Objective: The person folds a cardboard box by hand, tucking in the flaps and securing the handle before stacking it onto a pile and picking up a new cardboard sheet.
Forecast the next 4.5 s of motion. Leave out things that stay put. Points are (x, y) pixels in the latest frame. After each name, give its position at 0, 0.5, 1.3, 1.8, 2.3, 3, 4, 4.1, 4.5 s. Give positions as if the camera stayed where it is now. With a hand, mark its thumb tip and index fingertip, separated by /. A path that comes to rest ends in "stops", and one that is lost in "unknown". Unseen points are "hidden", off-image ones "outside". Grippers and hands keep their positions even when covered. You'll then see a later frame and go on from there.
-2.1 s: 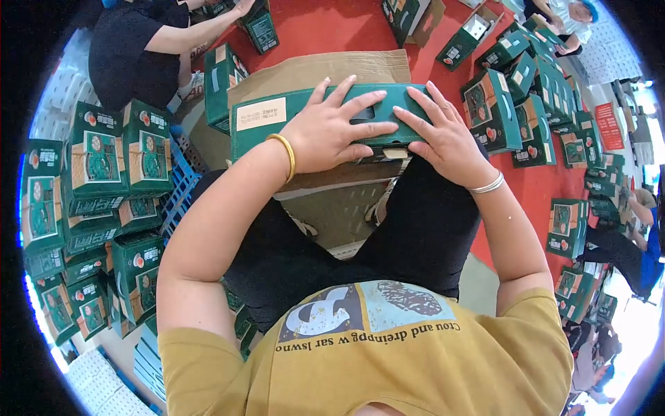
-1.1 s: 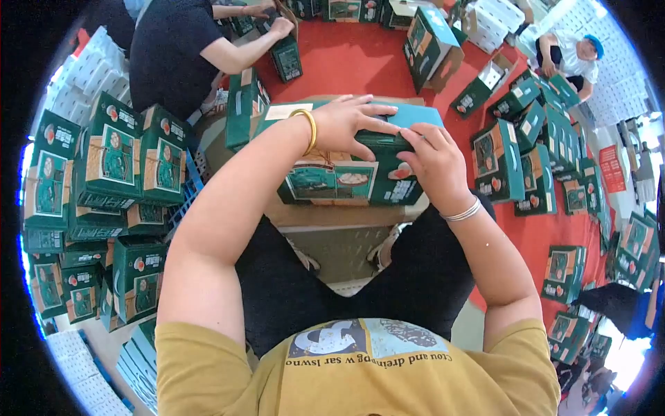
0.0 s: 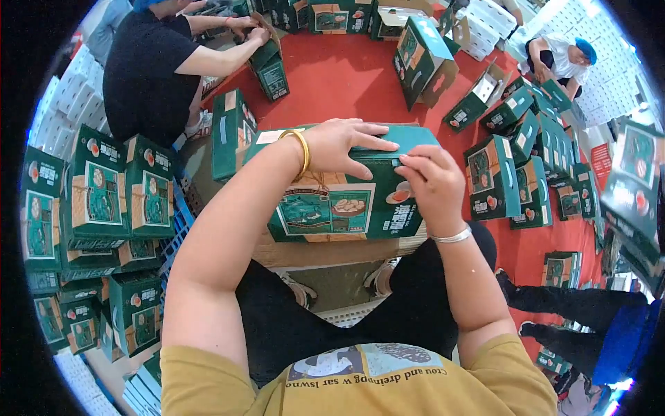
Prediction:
green cardboard gift box with handle: (343, 189) (338, 193) (334, 197) (334, 194) (343, 216) (357, 228) (176, 372) (186, 372) (173, 350)
left hand: (364, 179)/(395, 149) (316, 158)/(326, 145) (288, 155)/(299, 144) (290, 150)/(300, 144) (296, 257)/(298, 188) (310, 272)/(328, 202) (194, 396)/(166, 400) (199, 395)/(173, 399) (165, 328)/(129, 316)
right hand: (400, 174)/(407, 163) (400, 185)/(406, 149) (293, 184)/(282, 161) (288, 182)/(287, 169) (334, 256)/(317, 175) (432, 257)/(403, 200) (373, 194)/(362, 166) (374, 195)/(363, 169) (385, 197)/(382, 174)

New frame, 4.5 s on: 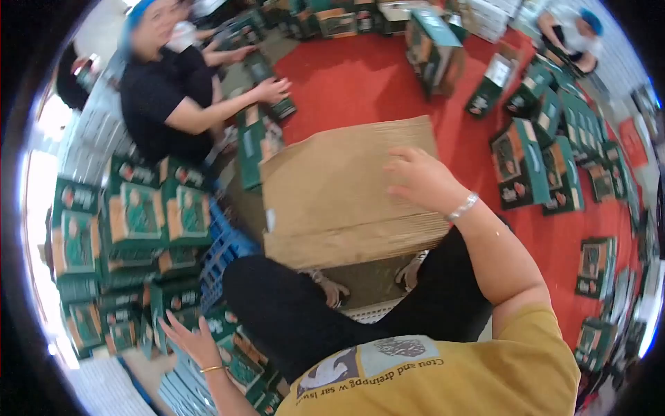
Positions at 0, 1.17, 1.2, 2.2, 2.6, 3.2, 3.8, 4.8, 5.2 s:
green cardboard gift box with handle: (433, 52) (463, 65) (472, 66) (345, 215) (345, 208) (340, 203) (335, 224) (355, 243) (349, 222)
left hand: (198, 320)/(165, 310) (389, 194)/(378, 167) (389, 193)/(378, 166) (290, 261)/(258, 217) (288, 255)/(275, 210) (272, 223)/(238, 209) (280, 284)/(281, 247) (276, 267)/(294, 251) (273, 246)/(288, 233)
right hand: (394, 189)/(389, 166) outside outside (438, 247)/(456, 152) (426, 231)/(439, 155) (430, 185)/(453, 144) (444, 204)/(448, 175) (453, 202)/(423, 201) (429, 181)/(423, 178)

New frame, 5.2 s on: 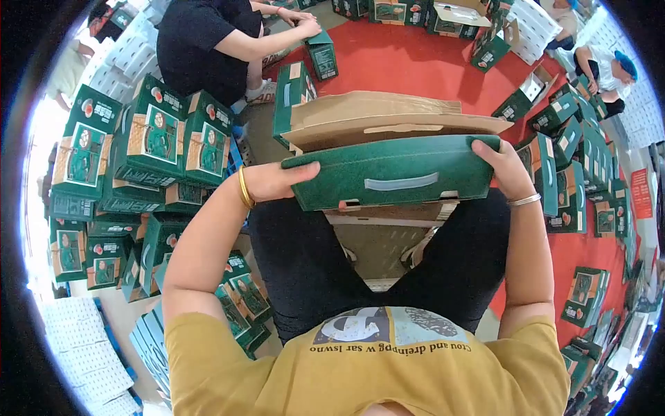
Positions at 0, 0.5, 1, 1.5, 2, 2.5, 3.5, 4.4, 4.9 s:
green cardboard gift box with handle: (393, 166) (391, 148) (402, 138) (395, 157) (387, 165) (381, 156) (388, 152) (393, 153) (394, 142)
left hand: (321, 165)/(330, 165) (328, 126)/(310, 126) (359, 139)/(345, 99) (366, 164)/(363, 128) (340, 165)/(339, 140) (313, 129)/(286, 112) (317, 126)/(324, 114) (317, 124)/(310, 113) (372, 139)/(362, 115)
right hand: (472, 143)/(464, 144) (482, 133)/(478, 127) (476, 122)/(480, 130) (424, 166)/(441, 145) (420, 163)/(430, 139) (415, 149)/(424, 136) (462, 131)/(458, 123) (467, 128)/(472, 117) (430, 145)/(440, 121)

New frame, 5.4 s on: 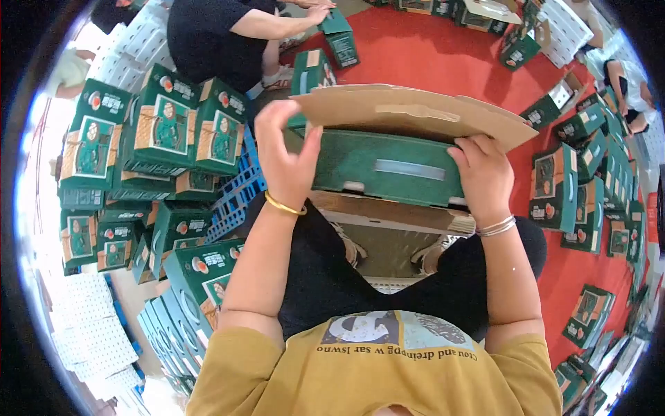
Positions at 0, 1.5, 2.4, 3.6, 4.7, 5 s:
green cardboard gift box with handle: (400, 161) (416, 173) (395, 180) (403, 166) (399, 164) (405, 161)
left hand: (311, 126)/(295, 103) (396, 198)/(409, 152) (387, 233)/(416, 202) (338, 179)/(369, 150) (350, 158)/(371, 137) (347, 161)/(370, 143)
right hand: (452, 153)/(460, 144) (495, 158)/(492, 151) (420, 180)/(419, 171) (463, 210)/(459, 159) (468, 173)/(460, 148) (466, 177)/(460, 151)

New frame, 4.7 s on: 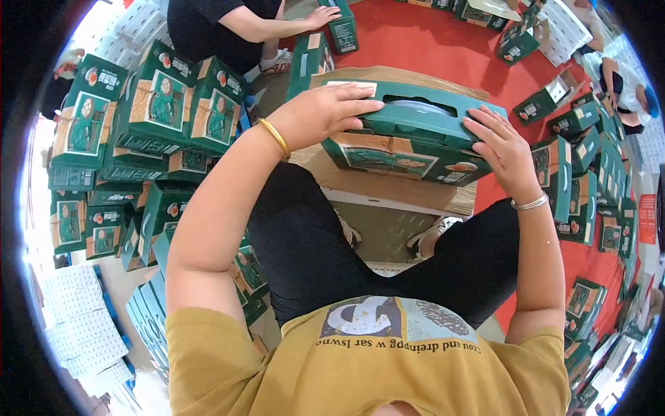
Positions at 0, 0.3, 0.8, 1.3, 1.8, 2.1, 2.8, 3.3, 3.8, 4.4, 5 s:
green cardboard gift box with handle: (407, 133) (413, 130) (418, 137) (413, 138) (417, 134) (417, 136) (419, 135) (427, 128) (411, 136) (399, 130) (385, 135)
left hand: (358, 125)/(380, 104) (354, 129)/(379, 111) (384, 149)/(392, 115) (442, 165)/(463, 126) (446, 159)/(462, 123) (445, 160)/(463, 126) (446, 153)/(466, 126) (442, 150)/(469, 120) (340, 161)/(366, 100) (338, 141)/(360, 104) (336, 133)/(350, 115)
right hand: (474, 145)/(466, 121) (472, 150)/(467, 124) (468, 164)/(466, 140) (479, 177)/(477, 148) (486, 171)/(482, 145) (484, 170)/(482, 144) (484, 165)/(483, 141) (479, 166)/(482, 135) (474, 166)/(473, 134) (452, 170)/(468, 130) (383, 137)/(386, 106)

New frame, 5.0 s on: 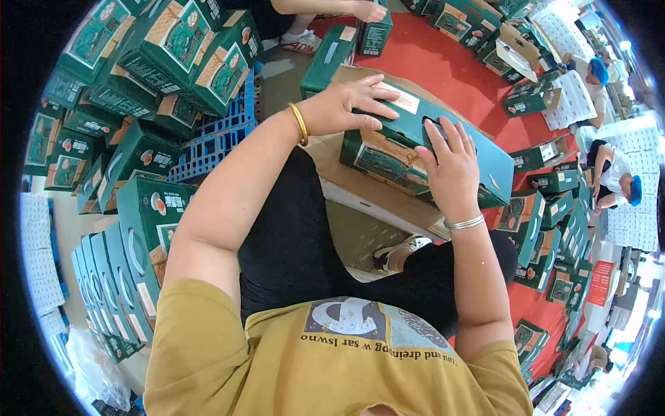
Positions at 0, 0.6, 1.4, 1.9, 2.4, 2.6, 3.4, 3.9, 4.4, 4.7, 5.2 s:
green cardboard gift box with handle: (421, 148) (424, 156) (423, 157) (427, 158) (444, 162) (435, 164) (444, 144) (444, 132) (446, 131) (441, 130) (436, 130)
left hand: (376, 130)/(394, 118) (366, 144)/(397, 134) (365, 141)/(348, 145) (371, 143)/(354, 140) (377, 186)/(409, 137) (417, 191)/(414, 143) (447, 155)/(484, 127) (451, 138)/(483, 111) (452, 135)/(484, 109) (451, 136)/(484, 109) (449, 147)/(484, 117)
right hand: (418, 148)/(429, 122) (410, 167)/(410, 138) (411, 168)/(413, 141) (412, 169)/(414, 141) (435, 187)/(456, 156) (485, 186)/(507, 162) (490, 166)/(498, 150) (489, 139)/(500, 127) (495, 135)/(505, 129) (486, 139)/(497, 128) (488, 146)/(499, 127)

